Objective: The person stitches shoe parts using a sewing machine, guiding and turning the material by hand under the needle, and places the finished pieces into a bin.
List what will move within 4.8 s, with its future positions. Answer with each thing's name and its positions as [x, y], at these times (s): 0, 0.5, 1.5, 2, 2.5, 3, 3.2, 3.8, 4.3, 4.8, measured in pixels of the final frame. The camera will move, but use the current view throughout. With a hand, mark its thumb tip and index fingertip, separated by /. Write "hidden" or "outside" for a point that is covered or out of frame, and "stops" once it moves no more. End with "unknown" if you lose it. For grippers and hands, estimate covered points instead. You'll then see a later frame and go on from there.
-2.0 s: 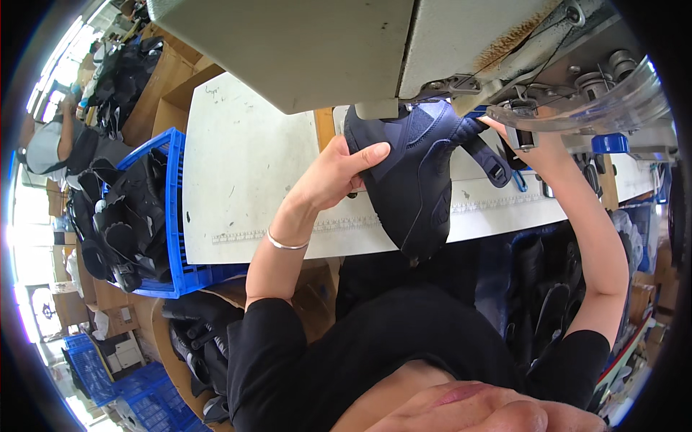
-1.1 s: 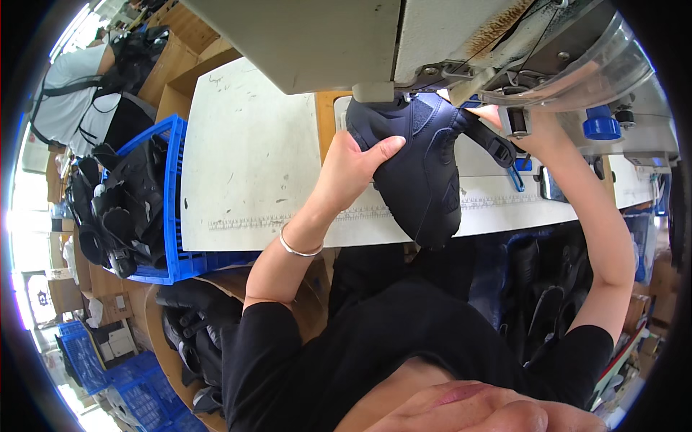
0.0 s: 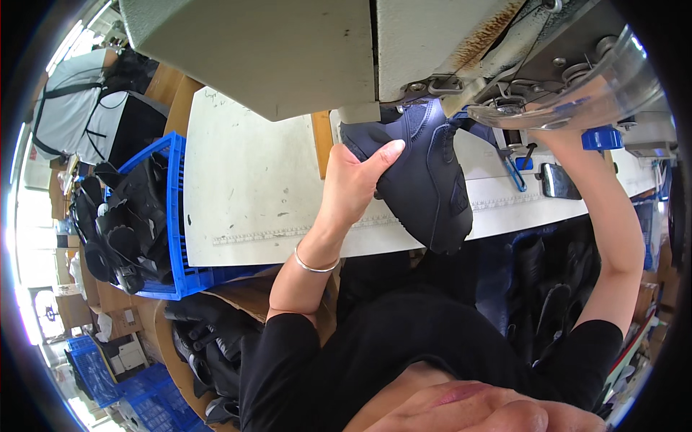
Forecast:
black boot upper with buckle straps: [417, 171] [418, 166] [421, 160] [419, 157] [423, 157] [426, 152] [428, 150] [407, 127] [406, 125] [403, 120]
left hand: [397, 143]/[399, 154] [396, 132]/[401, 133] [386, 120]/[397, 124] [394, 125]/[396, 134] [393, 119]/[394, 122] [386, 114]/[388, 113] [381, 117]/[385, 115] [377, 114]/[386, 121] [377, 114]/[381, 113] [379, 112]/[379, 110]
right hand: [485, 104]/[482, 92] [486, 97]/[482, 85] [486, 152]/[489, 130] [434, 109]/[427, 110] [433, 101]/[428, 103] [430, 116]/[433, 103] [435, 126]/[446, 107] [457, 160]/[439, 136] [455, 154]/[437, 132] [460, 143]/[440, 121]

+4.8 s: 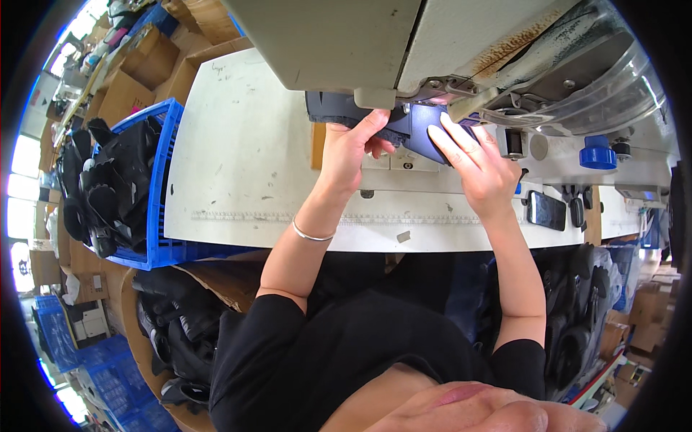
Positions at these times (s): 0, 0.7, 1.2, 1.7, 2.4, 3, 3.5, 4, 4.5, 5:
black boot upper with buckle straps: [405, 123] [409, 118] [366, 114] [341, 185] [349, 187] [413, 204] [421, 196] stops
left hand: [383, 111]/[384, 109] [378, 99]/[388, 111] [346, 131]/[346, 151] [327, 197]/[331, 136] [317, 243]/[327, 180] [400, 292]/[418, 275] [414, 292]/[430, 271] [411, 291]/[428, 267] [410, 286]/[428, 264] [406, 279]/[429, 256]
right hand: [456, 154]/[441, 130] [452, 139]/[451, 124] [458, 121]/[462, 113] [404, 161]/[399, 180] [411, 157]/[406, 174] [437, 122]/[439, 122] [438, 122]/[438, 120] [434, 120]/[435, 104] [435, 121]/[441, 104] [439, 119]/[443, 96]

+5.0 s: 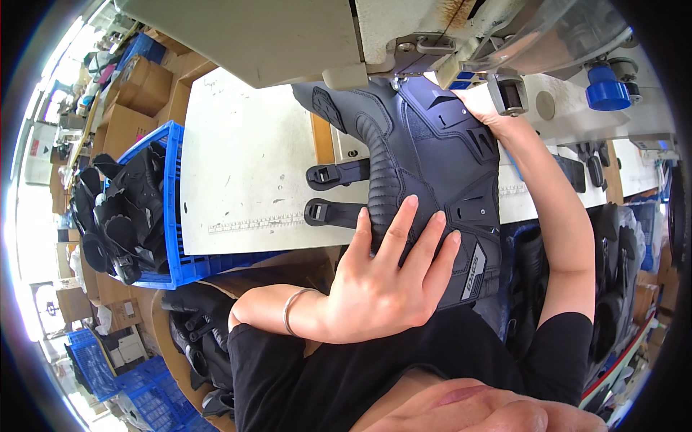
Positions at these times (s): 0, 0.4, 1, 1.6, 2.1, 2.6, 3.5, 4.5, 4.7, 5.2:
black boot upper with buckle straps: [427, 173] [424, 171] [378, 184] [367, 183] [365, 180] [367, 177] [361, 161] [354, 150] [353, 145] [350, 136]
left hand: [423, 265]/[444, 237] [415, 262]/[441, 232] [320, 258]/[350, 235] [379, 273]/[391, 248] [376, 271]/[391, 248] [377, 266]/[391, 240] [366, 255]/[383, 219] [356, 233]/[376, 193] [353, 228]/[373, 187] [341, 219]/[361, 180]
right hand: [435, 92]/[434, 67] [437, 94]/[434, 68] [439, 115]/[433, 108] [444, 105]/[441, 108] [444, 107]/[441, 108] [442, 97]/[440, 98] [445, 100]/[444, 91] [447, 85]/[450, 74] [450, 83]/[452, 74] [447, 90]/[449, 78]

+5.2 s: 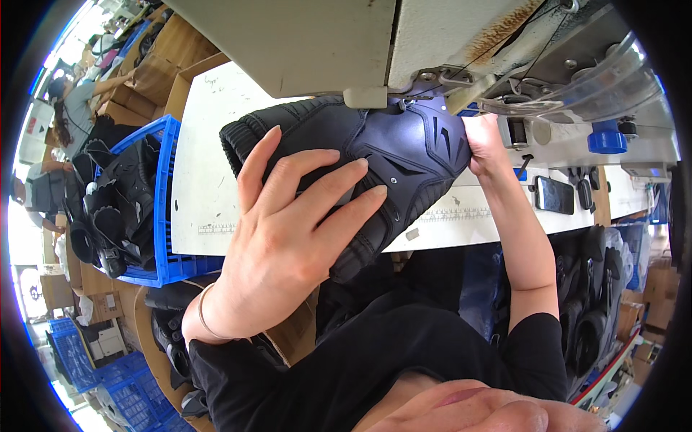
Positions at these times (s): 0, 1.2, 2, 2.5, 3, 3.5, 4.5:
black boot upper with buckle straps: [351, 149] [350, 136] [357, 130] [356, 131] [356, 131] [355, 129] [313, 103]
left hand: [340, 232]/[364, 195] [301, 146]/[335, 116] [298, 131]/[329, 109] [297, 146]/[334, 105] [298, 145]/[333, 104] [296, 136]/[326, 113] [259, 95]/[282, 67]
right hand: [447, 110]/[451, 98] [437, 141]/[422, 144] [426, 153]/[411, 150] [431, 148]/[419, 139] [433, 144]/[420, 136] [445, 146]/[433, 143] unknown

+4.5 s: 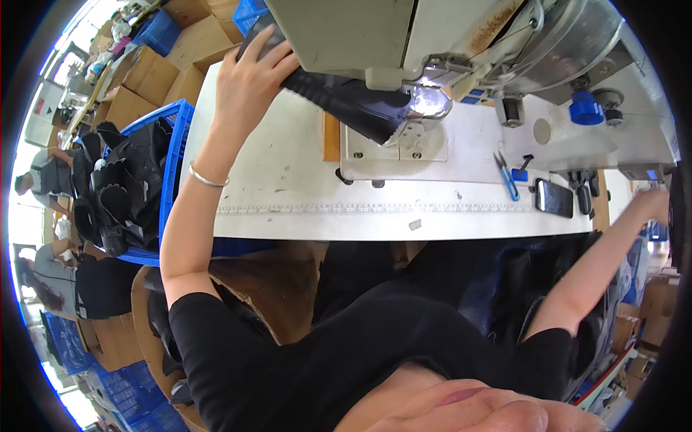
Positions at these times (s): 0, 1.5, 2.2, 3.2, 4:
black boot upper with buckle straps: [330, 92] [326, 158] [328, 146] [329, 105] [305, 112]
left hand: [279, 81]/[303, 56] [301, 217]/[306, 201] [313, 204]/[310, 186] [297, 122]/[300, 96] [265, 150]/[255, 109]

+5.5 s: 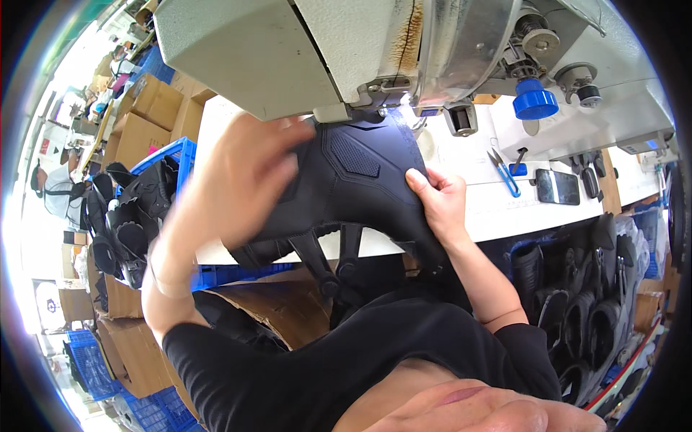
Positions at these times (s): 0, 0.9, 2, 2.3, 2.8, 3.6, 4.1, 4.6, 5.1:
black boot upper with buckle straps: [330, 186] [322, 165] [322, 157] [332, 146] [340, 142] [136, 338] [135, 274] [140, 228] [132, 221]
left hand: [277, 167]/[292, 130] [269, 194]/[300, 167] [247, 172]/[295, 136] [250, 143]/[296, 112] [266, 142]/[293, 101] [154, 370]/[135, 359] [291, 375]/[288, 375] [142, 251]/[127, 247] [104, 220]/[93, 229]
right hand: [409, 173]/[407, 180] [392, 189]/[389, 192] [393, 203]/[386, 203] [383, 173]/[376, 175] [395, 152]/[378, 147] [440, 380]/[429, 370] outside/[449, 427] outside/[482, 411] [379, 307]/[387, 300]

